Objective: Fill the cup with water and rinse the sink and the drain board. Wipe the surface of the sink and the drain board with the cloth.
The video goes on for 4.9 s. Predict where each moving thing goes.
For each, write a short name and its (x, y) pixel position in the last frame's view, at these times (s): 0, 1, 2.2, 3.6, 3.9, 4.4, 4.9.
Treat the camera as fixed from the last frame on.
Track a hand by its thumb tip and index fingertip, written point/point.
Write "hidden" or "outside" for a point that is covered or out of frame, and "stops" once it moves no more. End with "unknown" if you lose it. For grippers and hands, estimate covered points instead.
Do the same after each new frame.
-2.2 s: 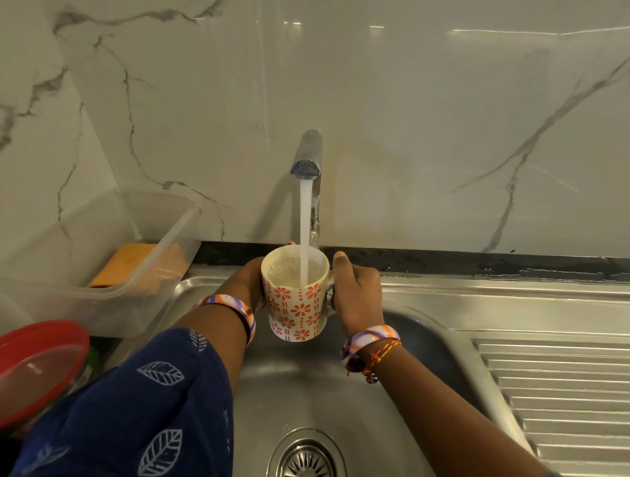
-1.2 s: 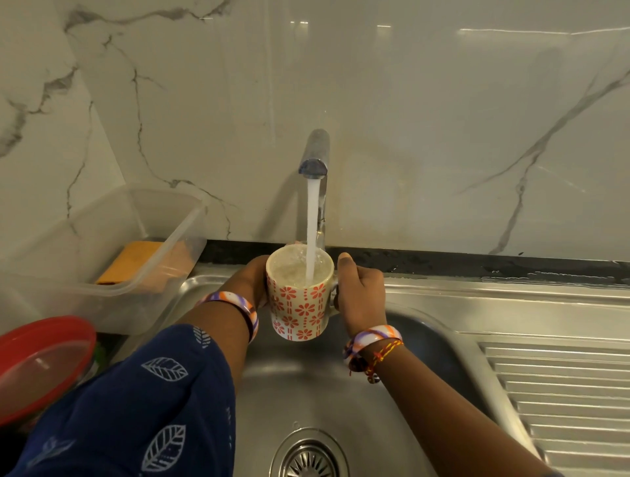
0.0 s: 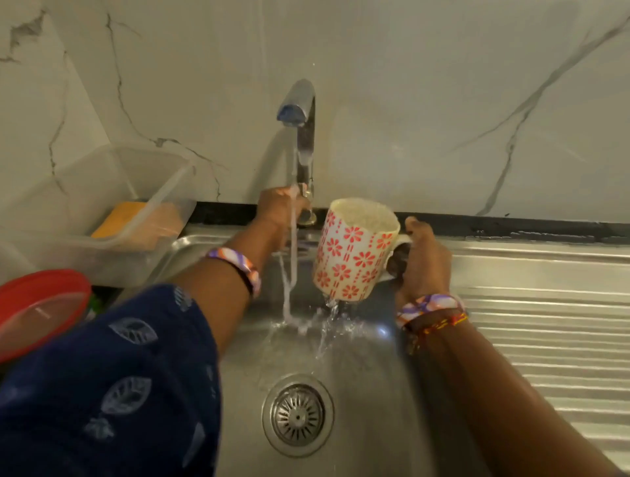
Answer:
cream mug with red flowers: (355, 250) (471, 298) (295, 256) (509, 354) (411, 204) (318, 226) (245, 209)
left hand: (313, 204)/(314, 203) (415, 287)/(421, 291) (158, 343)/(167, 294) (452, 343)/(491, 375) (377, 276)/(399, 279) (349, 318)/(300, 255) (233, 213)/(232, 203)
right hand: (409, 218)/(401, 231) (450, 236)/(470, 264) (264, 211)/(286, 228) (443, 336)/(454, 307) (402, 245)/(412, 232) (291, 271)/(312, 267) (285, 208)/(282, 201)

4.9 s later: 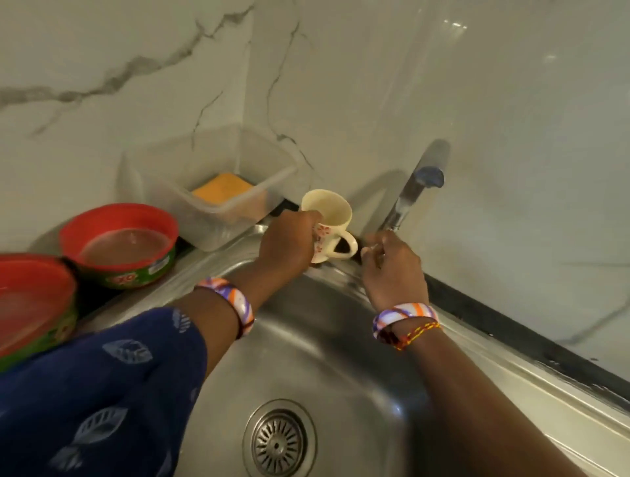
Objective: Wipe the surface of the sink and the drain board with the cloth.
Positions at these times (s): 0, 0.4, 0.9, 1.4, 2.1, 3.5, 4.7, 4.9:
cream mug with red flowers: (327, 225) (337, 209) (327, 214) stops
orange cleaning cloth: (228, 195) (228, 195) (228, 195) (230, 157) (369, 416) outside (480, 349) (446, 334)
left hand: (317, 225)/(319, 215) (330, 219)/(331, 183) (207, 193)/(203, 181) (195, 191)/(191, 190) (367, 470)/(358, 439) outside (214, 310)/(214, 288) (201, 307)/(209, 281)
right hand: (367, 244)/(366, 235) (375, 252)/(369, 244) (218, 172)/(201, 165) (225, 126)/(231, 121) outside/(470, 471) unknown

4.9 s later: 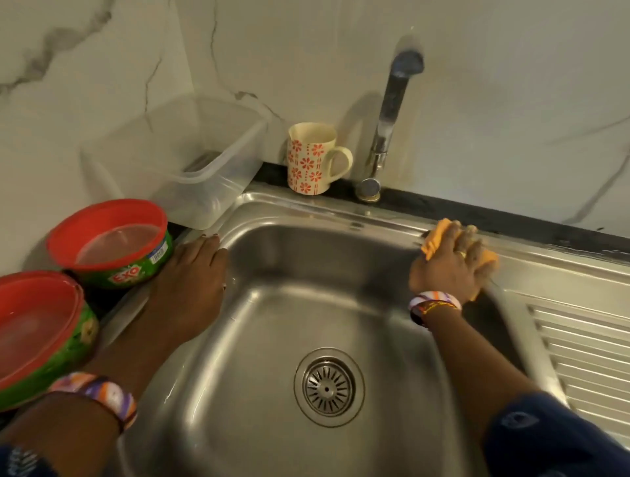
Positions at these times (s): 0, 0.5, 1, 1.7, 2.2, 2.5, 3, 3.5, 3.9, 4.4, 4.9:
orange cleaning cloth: (453, 248) (305, 239) (408, 236) (262, 204) (245, 226) (284, 233) (575, 279) outside outside (515, 337) outside
left hand: (213, 288)/(212, 262) (205, 285)/(210, 255) (213, 276)/(216, 257) (206, 277)/(201, 242) (203, 292)/(204, 232) (199, 299)/(205, 239) (206, 292)/(206, 255) (501, 307)/(463, 292) (483, 308)/(481, 324) (430, 391)/(440, 403) (375, 430)/(398, 437)
right hand: (418, 252)/(451, 221) (315, 254)/(303, 217) (377, 244)/(415, 215) (237, 212)/(252, 178) (251, 254)/(222, 221) (299, 266)/(266, 253) (619, 304)/(569, 254) outside outside (498, 352)/(479, 330) outside

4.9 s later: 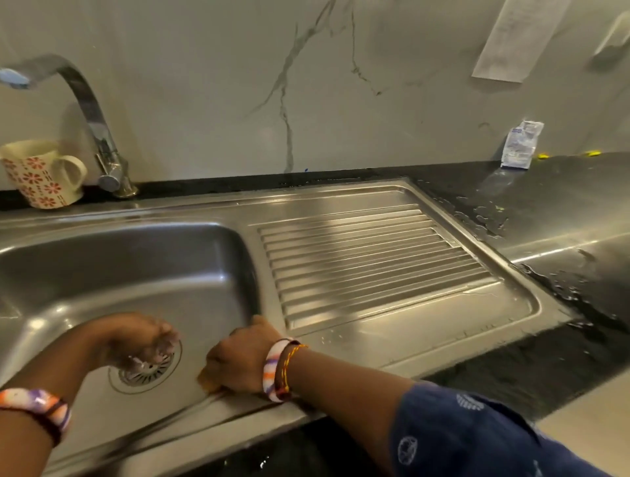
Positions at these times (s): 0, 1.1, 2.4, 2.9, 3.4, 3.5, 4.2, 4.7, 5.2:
orange cleaning cloth: (209, 379) (436, 205) (249, 204) (267, 271) (209, 386) (188, 378) (399, 235) (434, 208) (338, 188)
left hand: (158, 356)/(179, 351) (233, 223)/(229, 230) (232, 257)/(227, 256) (179, 360)/(179, 366) (89, 431)/(100, 460) (88, 436)/(100, 452) (271, 254)/(261, 261) (262, 239)/(254, 241) (265, 239)/(247, 228)
right hand: (205, 365)/(221, 369) (407, 192)/(432, 185) (233, 220)/(218, 213) (231, 300)/(241, 305) (185, 377)/(188, 375) (167, 362)/(165, 377) (399, 218)/(395, 220) (406, 196)/(427, 190) (308, 177)/(327, 171)

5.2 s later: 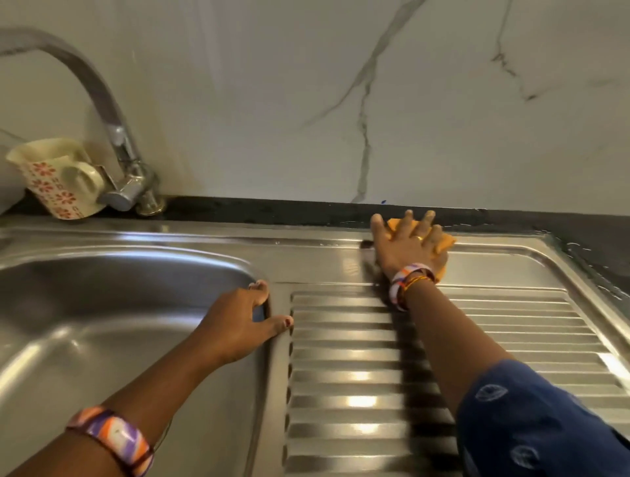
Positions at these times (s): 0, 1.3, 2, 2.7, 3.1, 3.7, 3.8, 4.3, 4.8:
orange cleaning cloth: (421, 239) outside (449, 348) (565, 269) outside outside outside outside outside
left hand: (292, 311)/(276, 283) outside (287, 386)/(286, 333) (395, 323)/(378, 275) (368, 367)/(345, 303) outside outside outside outside
right hand: (377, 219)/(409, 209) outside (445, 337)/(451, 314) (555, 283)/(548, 265) outside outside outside outside outside

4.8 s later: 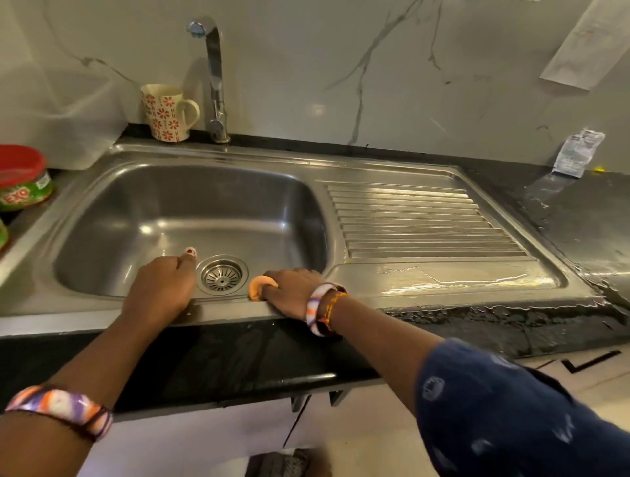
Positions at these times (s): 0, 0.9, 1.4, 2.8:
orange cleaning cloth: (262, 287) (396, 263) (458, 252) (490, 251)
left hand: (189, 242)/(188, 268) (312, 283)/(298, 300) (318, 279)/(305, 297) (340, 238)/(323, 245)

